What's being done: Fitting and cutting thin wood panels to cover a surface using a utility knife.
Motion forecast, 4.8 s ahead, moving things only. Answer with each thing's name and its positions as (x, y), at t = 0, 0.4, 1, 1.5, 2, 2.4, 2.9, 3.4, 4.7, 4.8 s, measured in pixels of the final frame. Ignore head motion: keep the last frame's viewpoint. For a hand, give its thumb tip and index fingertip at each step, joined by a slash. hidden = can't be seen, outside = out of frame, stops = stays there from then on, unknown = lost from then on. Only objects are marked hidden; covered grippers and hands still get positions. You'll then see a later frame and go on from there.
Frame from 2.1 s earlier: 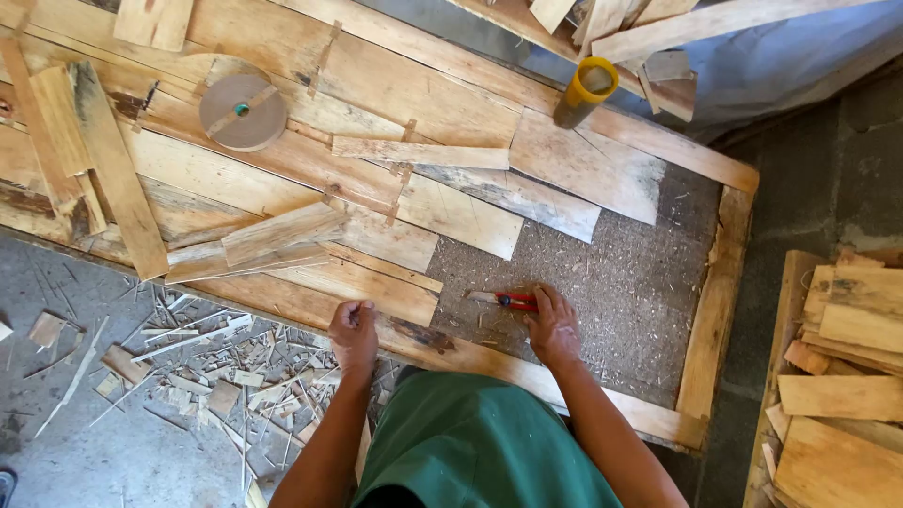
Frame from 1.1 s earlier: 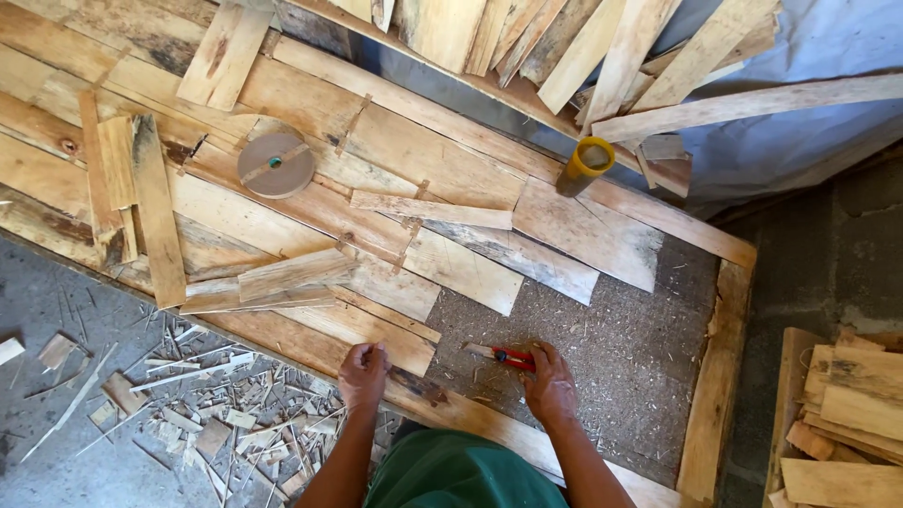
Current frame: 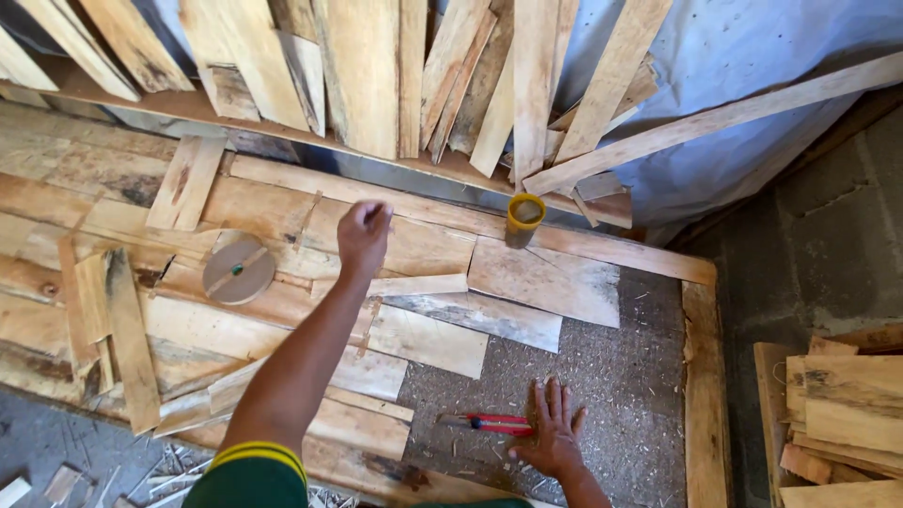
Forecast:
red utility knife: (494, 423) (494, 423) (494, 423) (494, 423) (494, 423) (494, 423) (494, 423) (494, 423) (475, 431) (478, 429)
thin pale wood panel with dark streak at one end: hidden hidden outside outside outside outside outside outside (402, 372) (404, 374)
left hand: (389, 207)/(387, 208) (451, 212)/(444, 203) (466, 474)/(470, 427) (458, 479)/(471, 428) (457, 474)/(468, 425) (454, 472)/(463, 420) (453, 474)/(463, 422) (451, 472)/(463, 417) (324, 402)/(322, 394) (326, 399)/(324, 391)
right hand: (510, 457)/(539, 383) (503, 468)/(530, 391) (490, 479)/(518, 407) outside/(582, 492) outside outside outside outside (498, 440)/(491, 425) (504, 439)/(499, 424)

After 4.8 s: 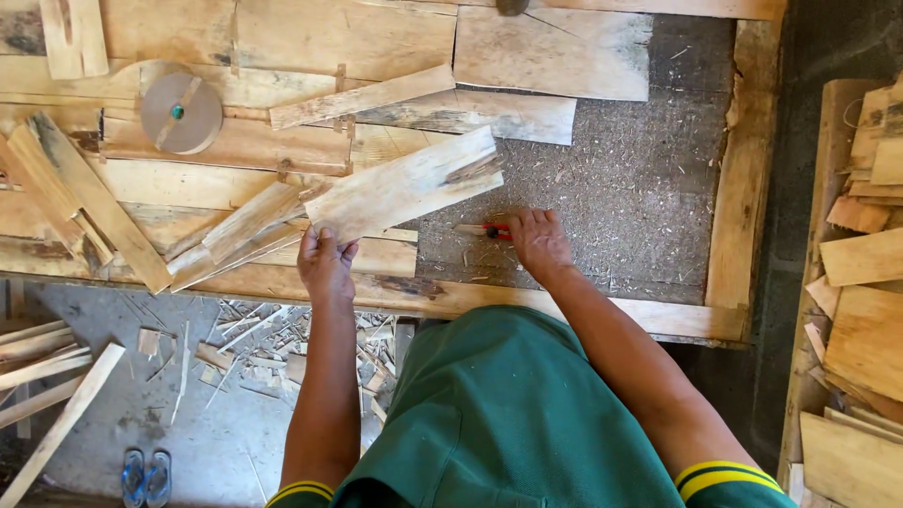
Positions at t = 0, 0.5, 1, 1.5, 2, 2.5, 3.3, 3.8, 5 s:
red utility knife: (494, 230) (613, 230) (621, 229) (615, 232) (566, 191) (592, 220) (651, 229) (657, 202) (659, 199)
thin pale wood panel with dark streak at one end: (405, 186) (472, 171) (515, 181) (537, 203) (565, 234) (554, 193) (563, 181) (572, 164) (570, 164)
left hand: (327, 228)/(323, 220) (390, 198)/(388, 190) (424, 202)/(420, 190) (445, 244)/(446, 238) (513, 234)/(509, 218) (486, 206)/(486, 207) (492, 195)/(494, 195) (457, 196)/(470, 177) (457, 198)/(482, 177)
right hand: (522, 236)/(516, 222) (602, 236)/(610, 223) (605, 211)/(607, 199) (601, 211)/(602, 215) (559, 189)/(556, 180) (582, 216)/(588, 199) (628, 213)/(645, 211) (634, 191)/(653, 191) (636, 190)/(648, 189)

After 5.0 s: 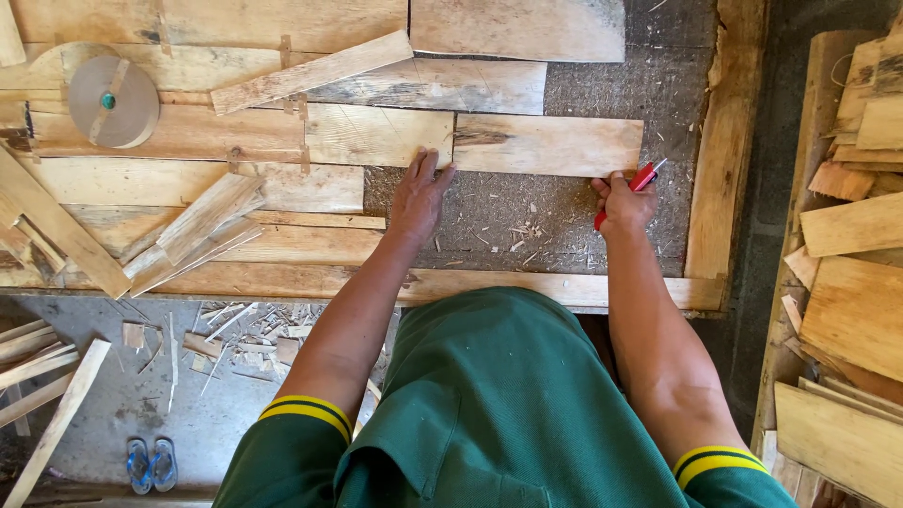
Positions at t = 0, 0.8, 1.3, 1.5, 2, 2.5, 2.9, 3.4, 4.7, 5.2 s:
red utility knife: (638, 183) (644, 194) (641, 236) (605, 247) (621, 282) (621, 241) (608, 227) (600, 222) (597, 243) (602, 250)
thin pale wood panel with dark streak at one end: (547, 145) (550, 151) (556, 157) (532, 151) (529, 190) (507, 201) (509, 205) stops
left hand: (429, 188)/(455, 165) (436, 188)/(454, 170) (462, 180)/(461, 177) (512, 181)/(515, 177) (529, 169)/(545, 156) (551, 209)/(561, 203) (570, 242)/(583, 228) (563, 237)/(589, 218) (558, 237)/(592, 213) (568, 255)/(593, 218)
right hand: (615, 172)/(628, 171) (626, 181)/(637, 177) (622, 223)/(632, 223) (587, 234)/(587, 232) (640, 261)/(623, 253) (616, 259)/(636, 229) (608, 249)/(618, 217) (597, 257)/(610, 216) (600, 268)/(606, 236) (611, 270)/(611, 242)

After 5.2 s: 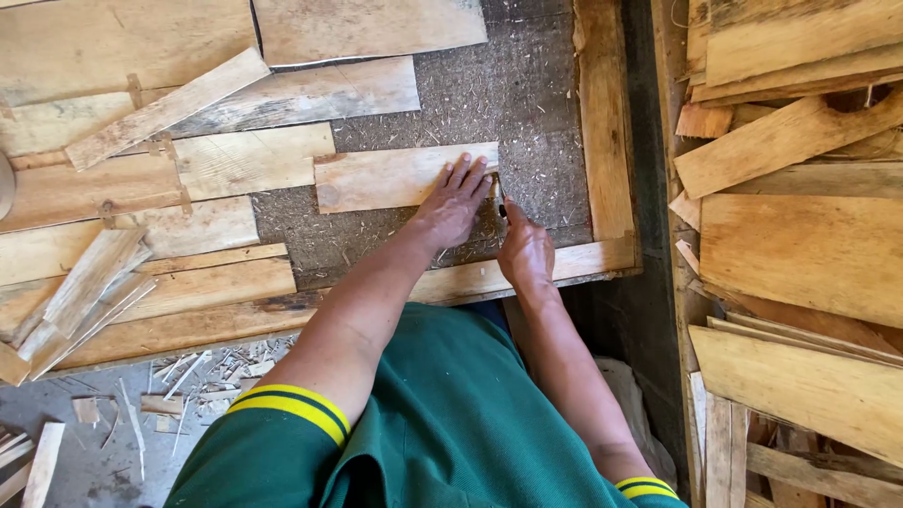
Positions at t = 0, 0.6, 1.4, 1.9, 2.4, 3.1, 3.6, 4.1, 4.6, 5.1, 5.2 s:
red utility knife: (501, 206) (503, 206) (514, 196) (504, 174) (502, 176) (504, 181) (505, 191) (507, 203) (520, 208) (506, 171) (505, 170)
right hand: (513, 224)/(508, 196) (512, 233)/(509, 204) (518, 220)/(520, 189) (509, 200)/(512, 168) (511, 197)/(509, 168) (515, 201)/(509, 171) (514, 210)/(508, 183) (516, 220)/(509, 197) (525, 228)/(522, 198) (511, 192)/(513, 162) (511, 192)/(514, 161)

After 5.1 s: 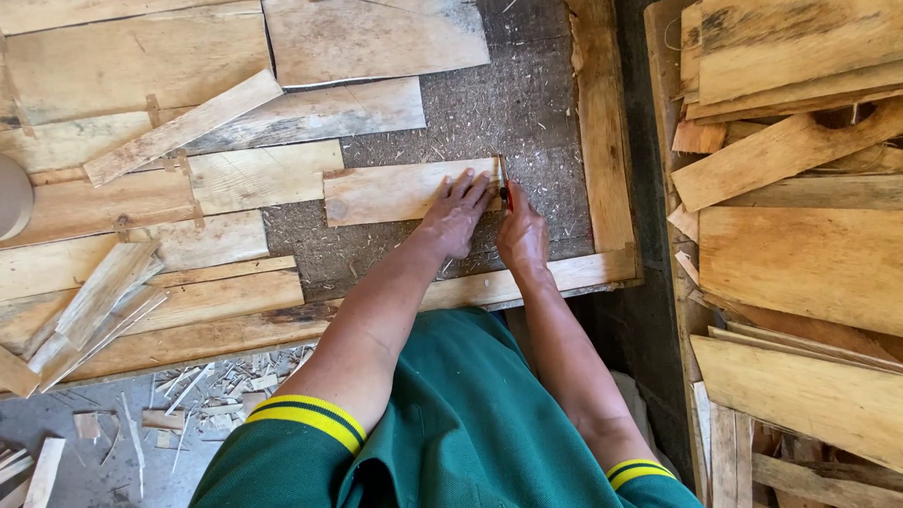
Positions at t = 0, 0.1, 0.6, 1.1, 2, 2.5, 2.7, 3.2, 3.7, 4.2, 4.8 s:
red utility knife: (505, 190) (505, 190) (505, 193) (501, 194) (507, 227) (513, 208) (504, 192) (501, 192) (507, 226) (514, 204) (505, 193)
left hand: (460, 246)/(493, 188) (461, 245)/(493, 188) (462, 249)/(494, 189) (461, 252)/(489, 187) (471, 233)/(491, 188) (472, 257)/(489, 187) stops
right hand: (510, 212)/(512, 182) (510, 211)/(513, 182) (511, 214)/(511, 184) (512, 218)/(507, 187) (516, 248)/(511, 223) (515, 227)/(516, 201) (509, 213)/(510, 184) (512, 215)/(507, 186) (516, 241)/(508, 217) (518, 224)/(520, 196) (512, 213)/(510, 184)

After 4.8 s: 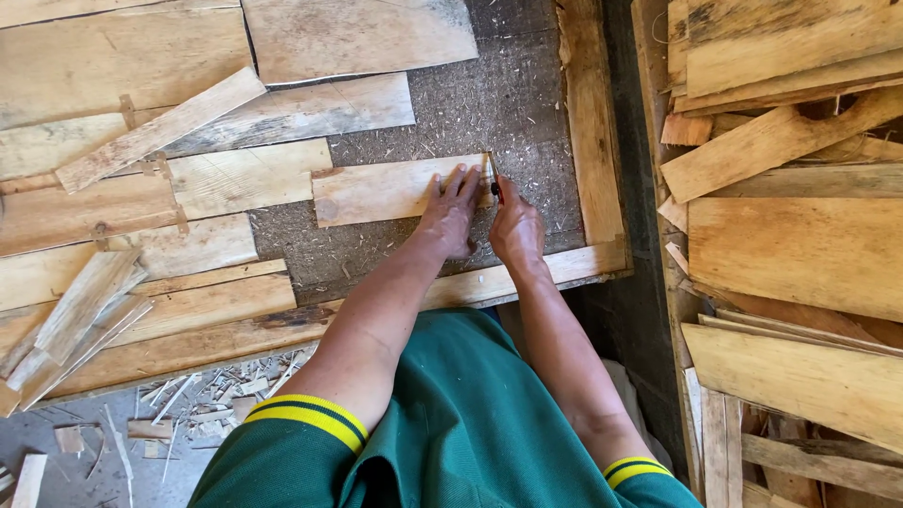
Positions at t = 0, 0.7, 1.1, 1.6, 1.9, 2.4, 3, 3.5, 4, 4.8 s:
red utility knife: (497, 186) (498, 218) (531, 222) (543, 174) stops
thin pale wood panel with dark streak at one end: (401, 189) (400, 189) (400, 187) (401, 190) (407, 188) (347, 181) (280, 163) (306, 179) (412, 154) (428, 129)
left hand: (471, 253)/(480, 184) (471, 249)/(480, 179) (453, 216)/(471, 166) (408, 209)/(430, 147) (419, 218)/(405, 134) (371, 169)/(301, 140) (233, 171)/(228, 168) (280, 203)/(279, 204) (304, 203)/(296, 194) (319, 199)/(338, 168)
right hand: (504, 206)/(502, 176) (512, 236)/(503, 211) (527, 242)/(539, 222) (538, 202)/(561, 172) (521, 179)/(522, 155) (493, 165)/(483, 150) (377, 282)/(373, 273) (399, 200)/(402, 180) (490, 170)/(496, 161) (512, 133)/(515, 126)

